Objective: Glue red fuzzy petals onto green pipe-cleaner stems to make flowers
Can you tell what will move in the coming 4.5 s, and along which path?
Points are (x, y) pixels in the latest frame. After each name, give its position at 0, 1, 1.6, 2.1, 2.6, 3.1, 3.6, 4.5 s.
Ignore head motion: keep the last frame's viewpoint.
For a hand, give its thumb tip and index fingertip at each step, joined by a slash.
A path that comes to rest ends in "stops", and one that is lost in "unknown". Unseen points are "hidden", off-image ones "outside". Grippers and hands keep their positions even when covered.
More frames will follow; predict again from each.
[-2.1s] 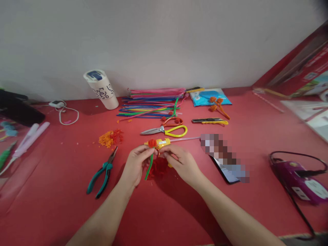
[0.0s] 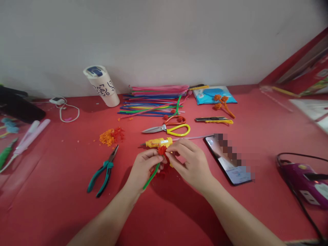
left hand: (163, 158)/(165, 160) (164, 159)/(166, 163) (161, 161)/(166, 161) (160, 161)/(164, 162) (162, 162)/(165, 167) (161, 161)/(163, 168) stops
right hand: (171, 152)/(167, 156) (174, 161)/(170, 162) (173, 166)/(172, 173) (174, 164)/(172, 171) (171, 162)/(168, 164) (172, 161)/(167, 163) (171, 160)/(166, 160) (171, 159)/(166, 160)

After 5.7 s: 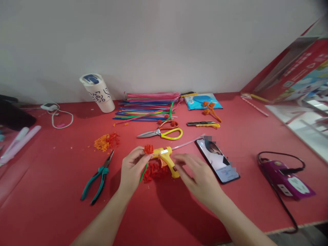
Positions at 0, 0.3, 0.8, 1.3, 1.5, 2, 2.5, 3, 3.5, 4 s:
black smartphone: (217, 159) (217, 159) (217, 159) (217, 159) (217, 159) (218, 157) (218, 158) (218, 157) (219, 158) (222, 151)
right hand: (182, 165)/(175, 162) (229, 168)/(222, 161) (247, 177)/(237, 173) (243, 180)/(234, 178) (235, 174)/(235, 167) (216, 168)/(228, 151) (227, 169)/(220, 157) (225, 168)/(220, 157) (231, 157)/(221, 157) (230, 153)/(217, 148)

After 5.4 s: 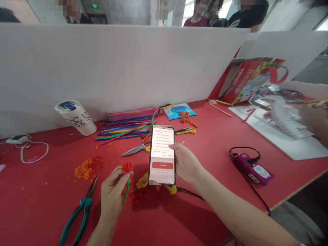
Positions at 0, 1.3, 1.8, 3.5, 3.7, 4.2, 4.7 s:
yellow hot glue gun: (145, 180) (145, 180) (145, 180) (145, 180) (147, 178) (153, 163) (142, 172)
black smartphone: (162, 155) (162, 154) (164, 155) (168, 121) stops
left hand: (129, 173)/(129, 175) (130, 174)/(128, 175) (130, 174)/(129, 175) (131, 169)/(134, 170) (131, 169)/(133, 169) (128, 168)/(130, 171) (131, 169)/(133, 173)
right hand: (168, 147)/(159, 144) (171, 149)/(163, 142) (173, 152)/(163, 142) (164, 134)/(166, 137) (163, 177)/(167, 178) (163, 162)/(166, 160) (154, 163)/(153, 159)

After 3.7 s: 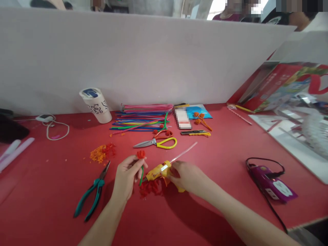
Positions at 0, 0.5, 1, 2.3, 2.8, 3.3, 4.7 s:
red fuzzy flower on green pipe-cleaner stem: (141, 159) (139, 159) (142, 160) (154, 173) (151, 166) (144, 162) (145, 162)
yellow hot glue gun: (164, 170) (172, 156) (174, 157) (183, 159) (183, 161) (171, 167) (171, 169)
left hand: (144, 160)/(145, 161) (142, 159)/(142, 161) (145, 160)/(145, 164) (153, 176)/(156, 175) (152, 169)/(152, 172) (145, 161)/(145, 165) (146, 162)/(146, 166)
right hand: (172, 174)/(176, 176) (175, 159)/(177, 157) (168, 158)/(166, 154) (172, 163)/(170, 165) (171, 167)/(170, 166) (165, 174)/(167, 177) (164, 175)/(166, 181)

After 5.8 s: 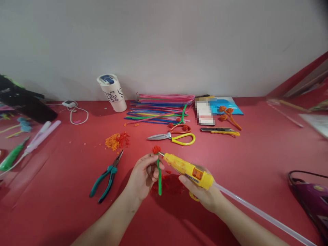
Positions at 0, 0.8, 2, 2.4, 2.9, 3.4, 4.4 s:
red fuzzy flower on green pipe-cleaner stem: (158, 156) (149, 149) (161, 158) (164, 162) stops
yellow hot glue gun: (190, 172) (184, 149) (173, 147) stops
left hand: (159, 156)/(158, 160) (151, 150)/(152, 153) (163, 159)/(162, 164) (165, 163)/(166, 166) (167, 163)/(166, 167) stops
right hand: (179, 174)/(182, 181) (185, 155)/(190, 163) (171, 156)/(169, 159) (169, 157)/(168, 159) (172, 157)/(171, 161) (172, 159)/(170, 161) (172, 161)/(168, 161)

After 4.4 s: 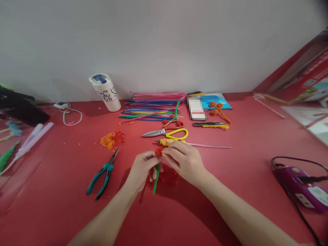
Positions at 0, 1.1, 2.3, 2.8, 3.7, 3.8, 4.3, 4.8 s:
red fuzzy flower on green pipe-cleaner stem: (159, 156) (156, 155) (156, 150) (150, 149) (147, 146) stops
yellow hot glue gun: (167, 142) (167, 142) (175, 147) (183, 135) (182, 154) (182, 155) (181, 154) (179, 154)
left hand: (162, 157)/(160, 163) (152, 158)/(159, 158) (155, 155)/(154, 156) (152, 148)/(153, 151) (149, 147)/(149, 152) stops
right hand: (165, 154)/(162, 155) (162, 158)/(164, 163) (176, 147)/(184, 153) (183, 139)/(187, 146) (173, 158)/(178, 162) (173, 158)/(181, 164) (171, 158)/(178, 164) (171, 157)/(175, 164)

